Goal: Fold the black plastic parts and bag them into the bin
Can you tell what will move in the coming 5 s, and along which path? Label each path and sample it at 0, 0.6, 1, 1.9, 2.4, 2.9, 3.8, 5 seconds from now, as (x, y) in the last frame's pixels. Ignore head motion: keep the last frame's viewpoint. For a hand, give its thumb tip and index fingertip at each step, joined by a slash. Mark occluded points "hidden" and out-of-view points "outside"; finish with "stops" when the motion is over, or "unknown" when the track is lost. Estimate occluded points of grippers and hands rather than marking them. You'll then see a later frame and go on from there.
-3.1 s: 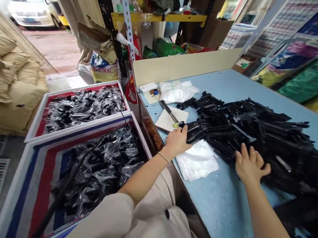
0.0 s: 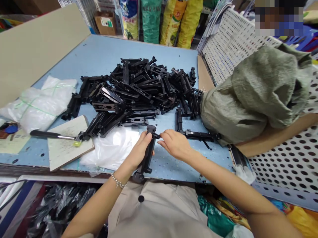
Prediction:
black plastic folding part: (147, 152) (152, 154) (169, 162) (165, 167) stops
black plastic folding part: (200, 136) (200, 136) (198, 135) (157, 158) (159, 159) (164, 160) (164, 168) (155, 162)
left hand: (152, 134)/(154, 138) (155, 139)/(154, 141) (170, 152)/(166, 138) (166, 159)/(160, 135) (167, 167)/(163, 137) (169, 172)/(167, 139) (165, 182)/(170, 145) (162, 157)/(159, 141)
right hand: (158, 143)/(160, 141) (155, 172)/(160, 174) (198, 136)/(196, 131) (169, 142)/(172, 146) (175, 145)/(181, 157) (179, 149)/(180, 160) (178, 162)/(184, 173) (172, 149)/(169, 144)

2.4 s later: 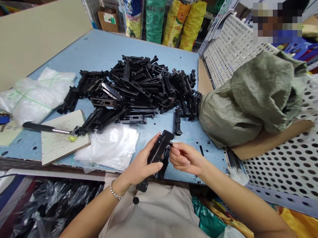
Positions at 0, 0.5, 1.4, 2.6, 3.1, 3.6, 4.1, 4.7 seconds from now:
black plastic folding part: (156, 157) (159, 158) (155, 166) (151, 158) (150, 155) (144, 156) (143, 158) (143, 146)
left hand: (164, 165)/(161, 136) (165, 170)/(165, 137) (161, 180)/(168, 144) (159, 155)/(157, 139) (156, 153)/(149, 132) (152, 152)/(145, 132) (152, 152)/(145, 134) (145, 145)/(142, 133)
right hand: (173, 144)/(178, 156) (176, 148)/(177, 159) (175, 160)/(180, 171) (169, 148)/(167, 143) (162, 137)/(158, 144) (156, 135)/(154, 142) (156, 136)/(155, 145) (154, 147)/(156, 153)

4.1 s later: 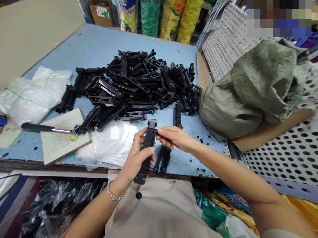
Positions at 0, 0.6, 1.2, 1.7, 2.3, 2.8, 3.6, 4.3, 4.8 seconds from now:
black plastic folding part: (146, 151) (144, 142) (173, 158) stops
black plastic folding part: (177, 116) (177, 116) (156, 132) (152, 139) (155, 153) (158, 155) (165, 158) stops
black plastic folding part: hidden hidden hidden (183, 101) (186, 100) (161, 131) (157, 143) (148, 151) (155, 150)
left hand: (154, 147)/(146, 129) (147, 140)/(143, 129) (160, 131)/(155, 121) (158, 134)/(157, 129) (149, 146)/(145, 136) (165, 127)/(159, 120) (162, 141)/(155, 126) (156, 144)/(155, 133) (160, 149)/(150, 128)
right hand: (157, 130)/(157, 140) (156, 142)/(158, 148) (170, 137)/(166, 132) (163, 131)/(163, 141) (183, 107)/(186, 106) (167, 151)/(163, 144) (164, 134)/(166, 134) (162, 140)/(165, 139) (162, 136)/(163, 140)

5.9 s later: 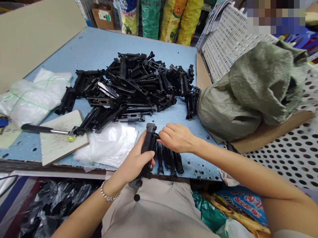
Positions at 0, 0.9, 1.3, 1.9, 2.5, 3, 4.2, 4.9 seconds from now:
black plastic folding part: (177, 161) (177, 161) (177, 161) (177, 161) (177, 161) (185, 149) (178, 144) (178, 144)
black plastic folding part: (169, 161) (169, 161) (169, 161) (169, 161) (169, 161) (174, 149) (171, 146) (171, 146)
black plastic folding part: (148, 149) (140, 140) (151, 151) (149, 144) stops
black plastic folding part: hidden (190, 106) (192, 98) (156, 135) (143, 136) (146, 149) (108, 149) (98, 149)
clear plastic bag: hidden hidden hidden hidden hidden (111, 145) (112, 153) (108, 155)
right hand: (156, 142)/(162, 143) (146, 155)/(149, 165) (190, 109)/(190, 101) (173, 136)/(170, 130) (150, 157)/(155, 160) (182, 149)/(183, 138) (126, 152)/(121, 151) (121, 151)/(118, 152)

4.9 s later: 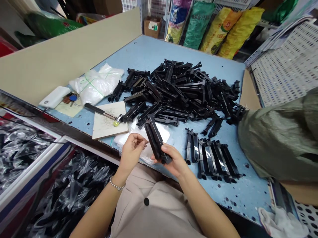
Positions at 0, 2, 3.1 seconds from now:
black plastic folding part: (192, 147) (192, 147) (158, 134)
right hand: (161, 148)/(156, 148) (193, 151)/(197, 148) (158, 144)/(155, 142)

